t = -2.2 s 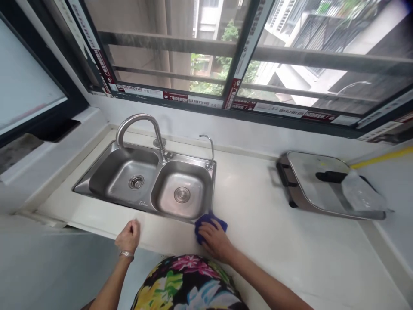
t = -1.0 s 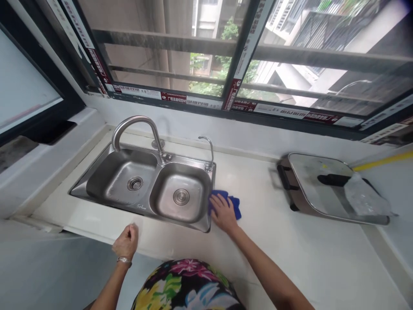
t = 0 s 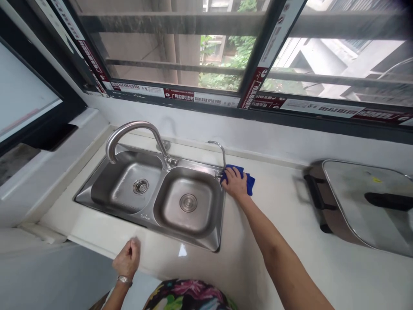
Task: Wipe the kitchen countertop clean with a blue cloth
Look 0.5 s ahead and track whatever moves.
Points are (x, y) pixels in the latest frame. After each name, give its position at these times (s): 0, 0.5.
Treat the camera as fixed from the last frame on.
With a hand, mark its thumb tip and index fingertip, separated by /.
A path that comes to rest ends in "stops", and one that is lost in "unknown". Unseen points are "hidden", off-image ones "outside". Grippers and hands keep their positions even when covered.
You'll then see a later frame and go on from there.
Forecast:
blue cleaning cloth: (237, 179) (234, 191)
right hand: (225, 180)/(224, 171) (219, 194)/(217, 187)

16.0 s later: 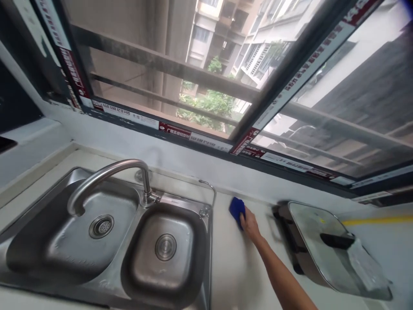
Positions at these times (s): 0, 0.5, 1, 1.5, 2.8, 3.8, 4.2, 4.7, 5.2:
blue cleaning cloth: (237, 212) (218, 197) (215, 244) outside outside outside outside (324, 294) (350, 299)
right hand: (242, 212)/(237, 202) (217, 207)/(216, 195) (222, 260)/(212, 246) outside outside outside (283, 297)/(300, 295) (319, 279)/(332, 280) (338, 276)/(356, 283)

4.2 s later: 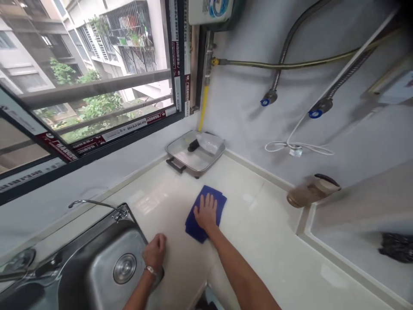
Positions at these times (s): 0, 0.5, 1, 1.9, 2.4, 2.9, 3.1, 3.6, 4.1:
blue cleaning cloth: (206, 213) (215, 180) (225, 168) (198, 216) (185, 192) (179, 183) (173, 183) (158, 186) (162, 208)
right hand: (196, 207)/(203, 196) (209, 176)/(214, 169) (216, 164)/(223, 159) (188, 212)/(187, 198) (176, 191)/(175, 180) (173, 174)/(176, 166) (168, 175)/(173, 167) (148, 187)/(149, 176) (156, 215)/(146, 205)

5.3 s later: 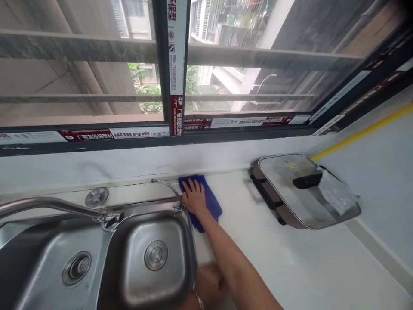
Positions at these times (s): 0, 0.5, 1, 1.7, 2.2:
blue cleaning cloth: (201, 201) (212, 198) (237, 194) (240, 196) (204, 200)
right hand: (185, 193)/(184, 182) (198, 189)/(197, 179) (224, 184)/(223, 175) (227, 184)/(229, 176) (189, 191)/(189, 181)

